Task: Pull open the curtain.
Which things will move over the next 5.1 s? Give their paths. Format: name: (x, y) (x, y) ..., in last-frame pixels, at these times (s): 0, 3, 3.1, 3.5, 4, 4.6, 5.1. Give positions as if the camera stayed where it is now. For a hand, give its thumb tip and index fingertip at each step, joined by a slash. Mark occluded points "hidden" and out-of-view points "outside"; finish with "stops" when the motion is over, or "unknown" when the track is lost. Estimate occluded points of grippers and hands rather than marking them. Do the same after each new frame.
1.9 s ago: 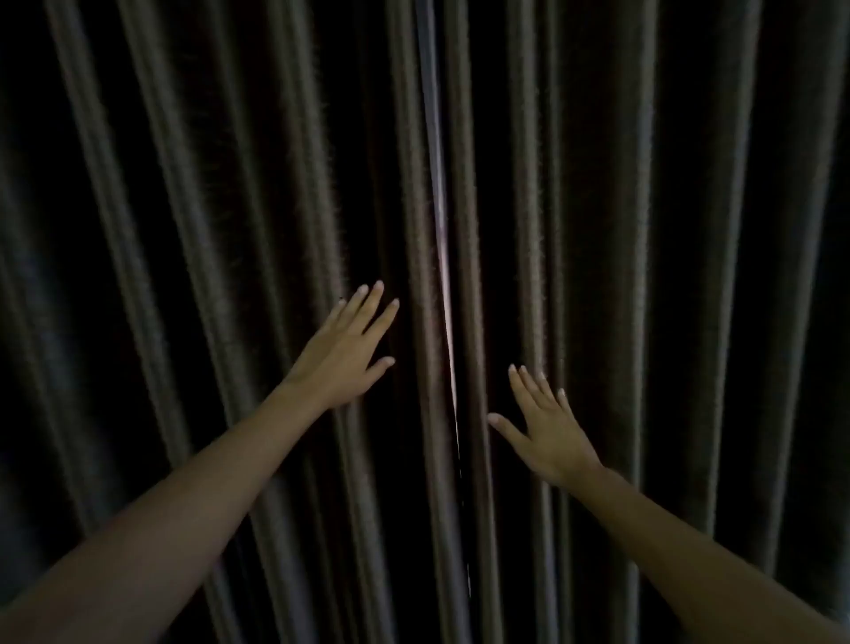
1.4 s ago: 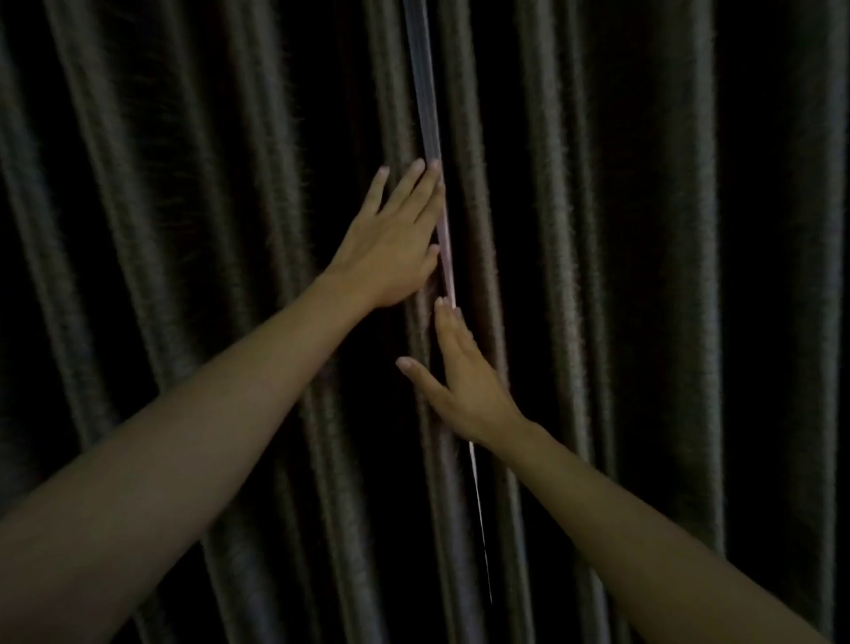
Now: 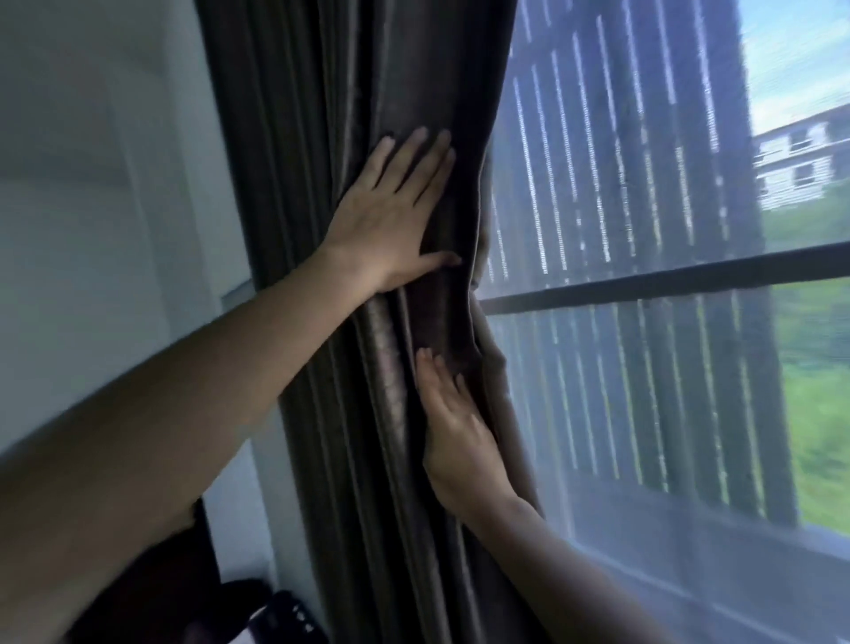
right hand: (453, 430)/(428, 350) outside outside unknown

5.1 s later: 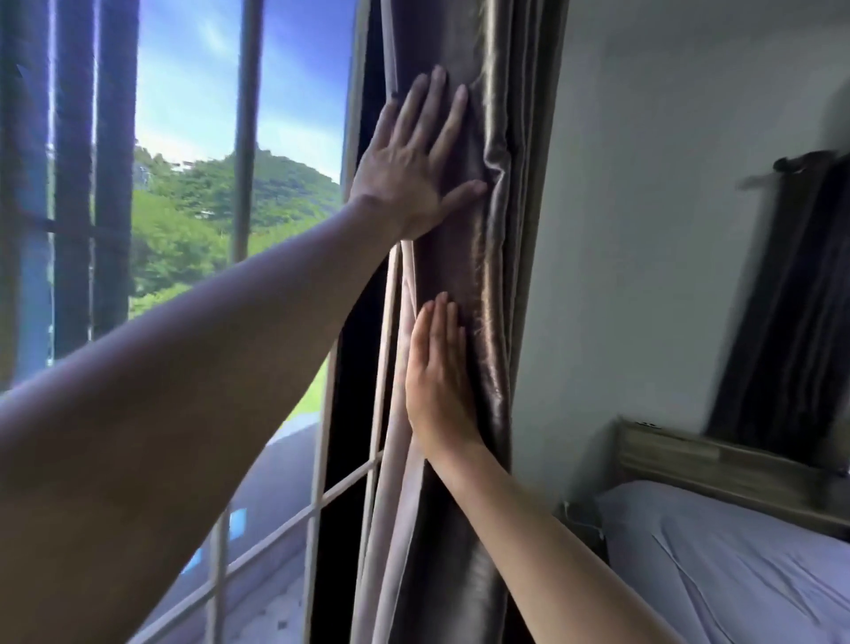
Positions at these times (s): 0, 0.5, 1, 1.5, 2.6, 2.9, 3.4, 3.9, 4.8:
brown curtain panel: (465, 285) (486, 290) (507, 291) (496, 320) (457, 396) (448, 422) (484, 433) (478, 454) (433, 479)
left hand: (486, 181)/(459, 85) (512, 225)/(484, 155) (535, 251)/(513, 191) (508, 260)/(498, 193) (436, 198)/(442, 133) (413, 252)/(412, 175) (497, 379)/(458, 315) (437, 461)/(420, 412) (372, 533)/(374, 539)
right hand: (440, 345)/(435, 304) (467, 336)/(473, 303) (501, 342)/(503, 306) (475, 361)/(477, 324) (538, 325)/(535, 280) (554, 382)/(567, 326) (551, 454)/(568, 407) (540, 490)/(551, 450) (450, 462)/(471, 405)

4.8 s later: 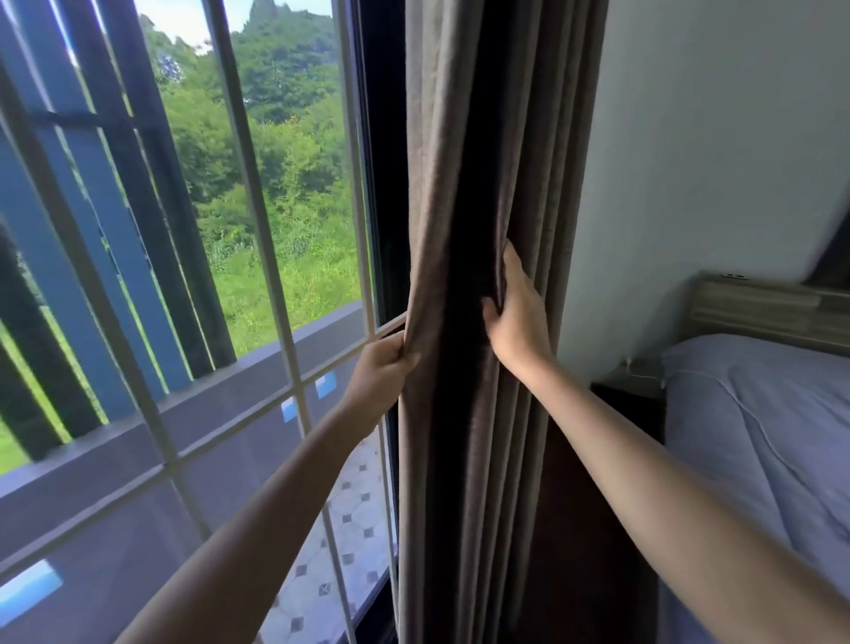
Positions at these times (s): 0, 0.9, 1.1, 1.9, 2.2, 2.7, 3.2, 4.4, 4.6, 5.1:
left hand: (418, 358)/(421, 365) (418, 367)/(439, 355) (416, 363)/(438, 360) (418, 343)/(395, 366) (417, 346)/(424, 360) (434, 350)/(447, 363) (448, 353)/(441, 359) (420, 344)/(431, 350) (425, 350)/(439, 348) (445, 359)/(441, 356)
right hand: (489, 298)/(508, 240) (445, 440)/(427, 378) (434, 440)/(426, 379) (515, 263)/(561, 209) (501, 332)/(507, 288) (461, 405)/(458, 345) (429, 449)/(429, 383) (472, 405)/(466, 356) (460, 415)/(446, 364) (438, 451)/(428, 382)

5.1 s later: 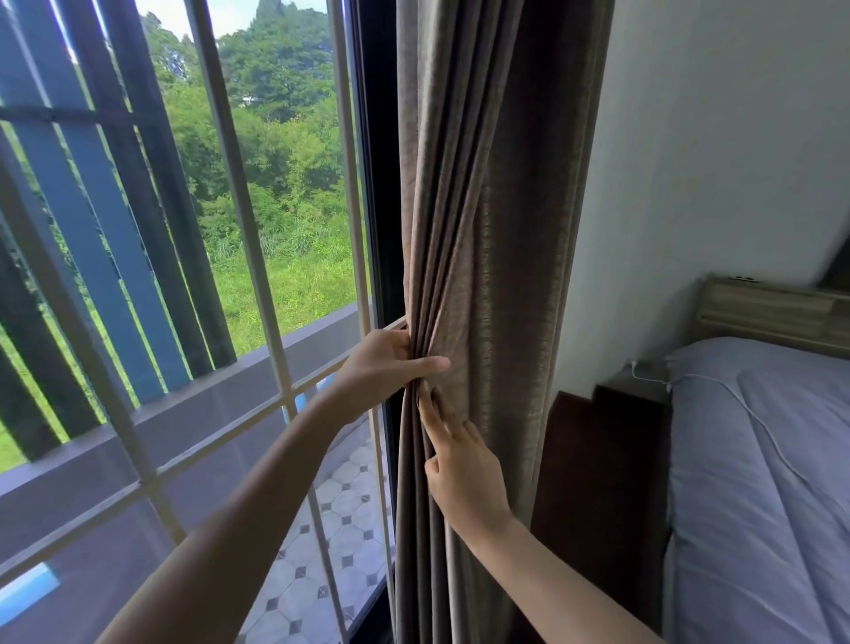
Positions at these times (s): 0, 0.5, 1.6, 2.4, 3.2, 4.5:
brown curtain panel: (481, 312) (484, 289) (475, 308) (488, 339) (490, 315) (466, 310)
left hand: (444, 367)/(441, 364) (425, 352)/(425, 359) (429, 352)/(442, 350) (439, 358)/(428, 366) (449, 354)/(455, 348) (456, 353)/(461, 350)
right hand: (437, 462)/(427, 390) (546, 303)/(572, 263) (458, 450)/(450, 376) (444, 453)/(437, 396) (551, 303)/(558, 273) (464, 433)/(451, 380)

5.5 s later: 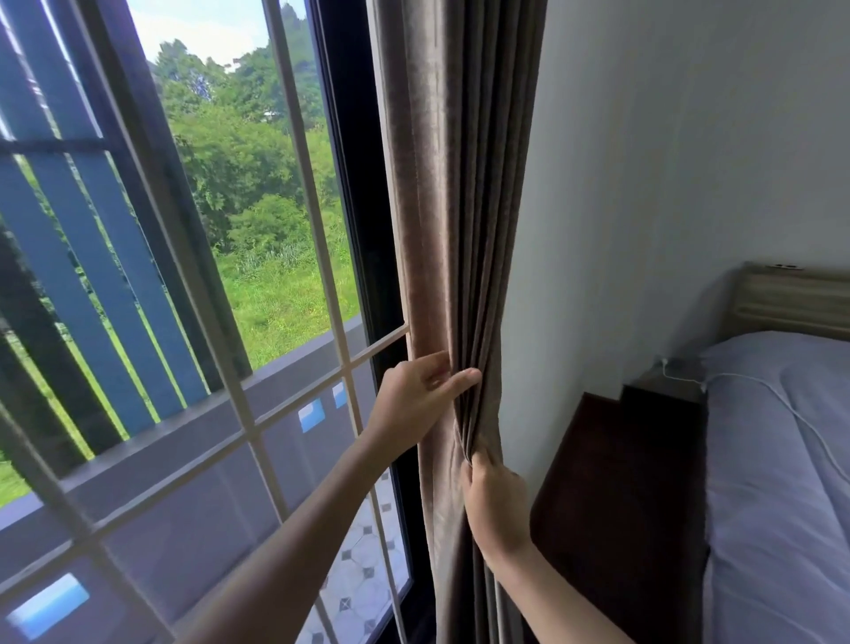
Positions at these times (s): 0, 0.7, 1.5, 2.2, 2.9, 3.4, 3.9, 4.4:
brown curtain panel: (454, 312) (460, 312) (469, 321) (480, 328) (474, 322) (466, 328) (452, 331) (477, 327)
brown fabric curtain tieback: hidden hidden hidden hidden (531, 419) (531, 419) (551, 405) (598, 411)
left hand: (476, 371)/(468, 372) (466, 418)/(440, 376) (475, 395)/(466, 386) (480, 394)/(448, 388) (487, 376)/(461, 366) (481, 382)/(474, 383) (467, 378)/(458, 376) (488, 368)/(476, 366)
right hand: (463, 477)/(468, 458) (466, 461)/(459, 440) (448, 429)/(459, 426) (469, 426)/(485, 416) (467, 450)/(469, 433) (498, 427)/(505, 416) (500, 435)/(508, 440) (534, 456)/(539, 461)

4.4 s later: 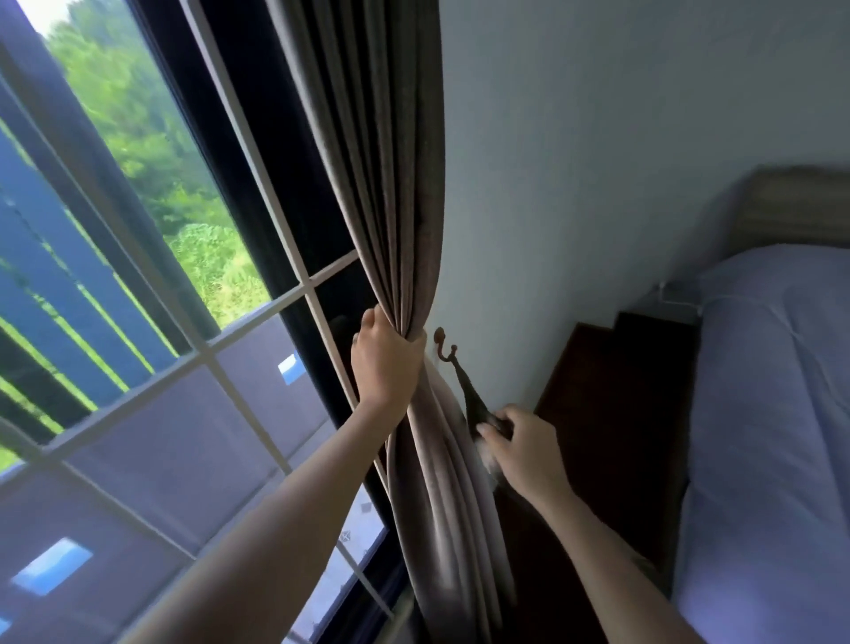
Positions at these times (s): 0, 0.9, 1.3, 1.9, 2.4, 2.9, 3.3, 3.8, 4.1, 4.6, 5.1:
brown curtain panel: (402, 279) (405, 276) (406, 289) (406, 296) (412, 306) (418, 307) (412, 299) (422, 309) (436, 305) (444, 294) (451, 274)
brown fabric curtain tieback: (483, 425) (328, 502) (370, 486) (353, 467) (359, 471) (387, 434) (389, 400) (401, 395) (401, 387) (423, 388) (449, 360)
left hand: (419, 328)/(404, 327) (420, 333)/(402, 323) (423, 336)/(404, 328) (427, 340)/(410, 330) (400, 369)/(366, 350) (423, 427)/(404, 423) (387, 411)/(388, 412) (412, 408)/(406, 390) (437, 397)/(427, 383) (460, 415)/(442, 388) (475, 401)/(459, 385)
right hand: (481, 423)/(486, 428) (427, 416)/(426, 424) (416, 415)/(419, 412) (424, 396)/(420, 392) (443, 405)/(440, 403) (440, 402)/(443, 396) (418, 395)/(430, 394) (432, 392)/(447, 394) (438, 393)/(455, 381) (484, 418)/(462, 407) (493, 414)/(496, 412)

